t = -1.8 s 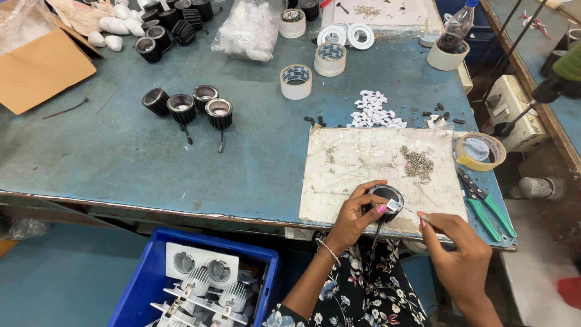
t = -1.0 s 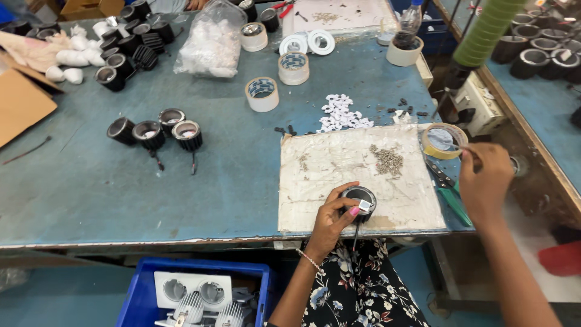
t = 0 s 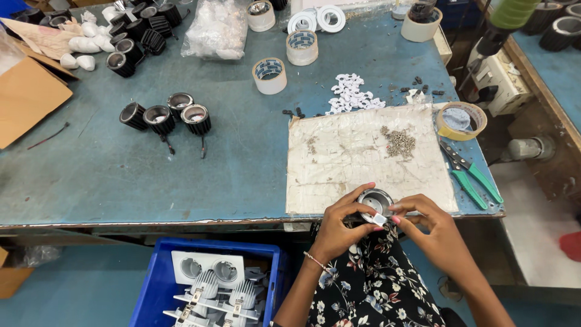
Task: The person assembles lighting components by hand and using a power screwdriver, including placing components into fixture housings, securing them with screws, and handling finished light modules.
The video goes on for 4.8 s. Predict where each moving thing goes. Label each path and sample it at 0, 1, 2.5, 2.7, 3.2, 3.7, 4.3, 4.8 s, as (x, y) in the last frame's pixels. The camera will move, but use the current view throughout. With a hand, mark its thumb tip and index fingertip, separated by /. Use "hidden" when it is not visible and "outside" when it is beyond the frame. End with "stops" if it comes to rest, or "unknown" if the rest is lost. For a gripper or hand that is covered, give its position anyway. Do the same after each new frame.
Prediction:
black cylindrical light housing: (374, 205) (369, 205) (365, 204) (363, 202) (361, 201) (361, 199) (364, 205) (364, 204)
left hand: (376, 231)/(375, 216) (376, 228)/(370, 207) (368, 216)/(360, 216) (368, 215)/(362, 212) (369, 213)/(363, 199) (373, 216)/(363, 198) (376, 230)/(358, 214) (372, 229)/(358, 217)
right hand: (397, 222)/(392, 211) (380, 208)/(377, 202) (377, 205)/(379, 203) (376, 203)/(378, 200) (373, 203)/(376, 200) (373, 207)/(374, 202) stops

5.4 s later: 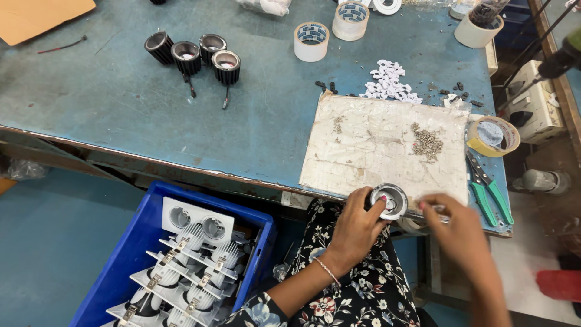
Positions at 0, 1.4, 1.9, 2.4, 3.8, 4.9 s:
black cylindrical light housing: (388, 202) (384, 199) (385, 196) (386, 196) (382, 189) (382, 191)
white plastic LED holder: hidden hidden hidden hidden (424, 113) (423, 183)
left hand: (389, 223)/(383, 201) (379, 219)/(378, 192) (374, 218)/(379, 190) (387, 219)/(388, 182) (385, 214)/(374, 165) (386, 216)/(375, 167)
right hand: (416, 208)/(414, 201) (399, 218)/(396, 199) (397, 215)/(396, 196) (400, 214)/(395, 195) (410, 120)/(417, 109) (423, 186)/(428, 173)

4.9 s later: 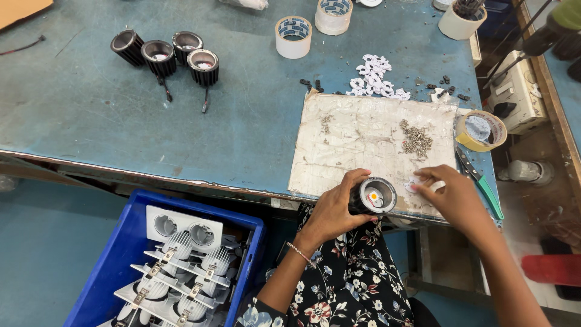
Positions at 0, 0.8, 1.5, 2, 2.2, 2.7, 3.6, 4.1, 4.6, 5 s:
white plastic LED holder: (413, 185) (378, 196) (376, 198) (373, 195) (373, 195) (372, 193) (375, 195) (374, 198) stops
left hand: (377, 223)/(365, 171) (377, 222)/(366, 173) (374, 221)/(366, 173) (374, 221)/(366, 171) (374, 221)/(366, 171) (375, 218)/(367, 178) (372, 218)/(371, 190) (371, 220)/(376, 194) (371, 220)/(372, 200) (365, 218)/(373, 195)
right hand: (414, 189)/(417, 175) (381, 208)/(376, 185) (392, 199)/(386, 193) (392, 204)/(382, 189) (392, 208)/(381, 189) (394, 209)/(382, 190) (408, 178)/(396, 175) stops

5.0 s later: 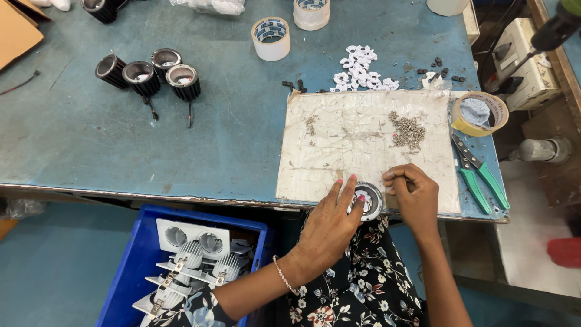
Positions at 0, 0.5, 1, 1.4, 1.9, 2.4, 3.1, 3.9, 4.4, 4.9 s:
black cylindrical light housing: (364, 201) (363, 200) (366, 200) (365, 199) (360, 198) (378, 244) (360, 210) (358, 207) stops
white plastic LED holder: (363, 202) (363, 201) (365, 200) (364, 199) (360, 200) (381, 243) (360, 210) (357, 205) stops
left hand: (353, 222)/(359, 197) (360, 223)/(361, 195) (350, 219)/(355, 199) (353, 218)/(351, 201) (365, 222)/(357, 194) (375, 274)/(378, 236) (362, 232)/(357, 207) (357, 228)/(352, 210) (357, 228)/(353, 203) (356, 230)/(348, 198)
right hand: (397, 175)/(386, 176) (399, 175)/(388, 175) (400, 174)/(389, 175) (399, 175)/(389, 176) (394, 186)/(383, 184) (379, 255)/(376, 243) (391, 190)/(385, 185) (391, 169)/(383, 167) (379, 216)/(372, 202) (368, 230)/(362, 205)

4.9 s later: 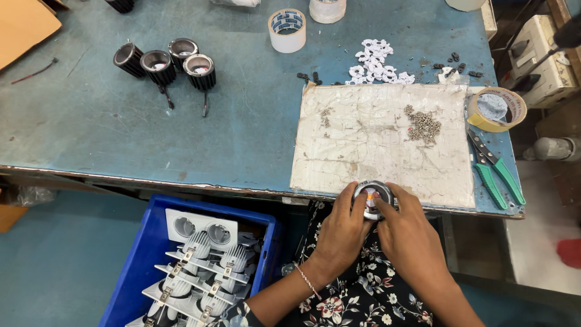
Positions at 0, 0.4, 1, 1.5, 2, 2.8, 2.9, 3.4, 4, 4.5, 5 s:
left hand: (370, 223)/(364, 191) (366, 218)/(360, 190) (358, 213)/(363, 185) (356, 216)/(363, 190) (366, 229)/(370, 199) (368, 225)/(366, 205) (368, 225)/(367, 204) (371, 228)/(368, 203) (370, 228)/(364, 206) stops
right hand: (383, 223)/(378, 199) (382, 222)/(377, 202) (383, 221)/(378, 201) (383, 222)/(377, 203) (424, 191)/(410, 179) (414, 172)/(401, 171) (414, 171)/(402, 171) (336, 144)/(332, 137) (335, 134)/(340, 134) (491, 93)/(490, 91) (482, 68)/(482, 67)

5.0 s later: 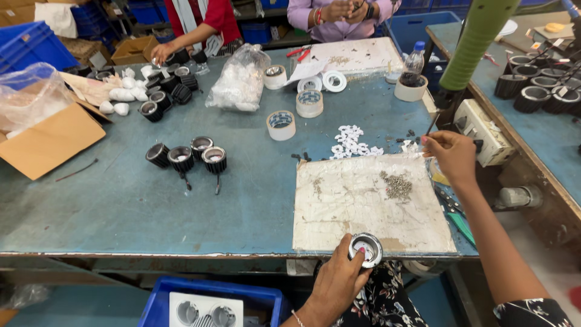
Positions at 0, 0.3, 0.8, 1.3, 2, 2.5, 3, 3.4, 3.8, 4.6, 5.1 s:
green power screwdriver: (472, 47) (472, 47) (480, 67) (490, 86) (461, 81) (461, 81) (461, 81) (487, 85) (487, 87) (473, 92) (472, 90)
right hand: (425, 138)/(426, 137) (417, 134)/(420, 134) (438, 134)/(448, 138) (443, 168)/(448, 166) (427, 153)/(432, 153) (420, 151)/(423, 152) (427, 142)/(431, 144) (442, 155)/(443, 152) (444, 159)/(448, 159) (431, 164)/(445, 167) (430, 157)/(453, 161)

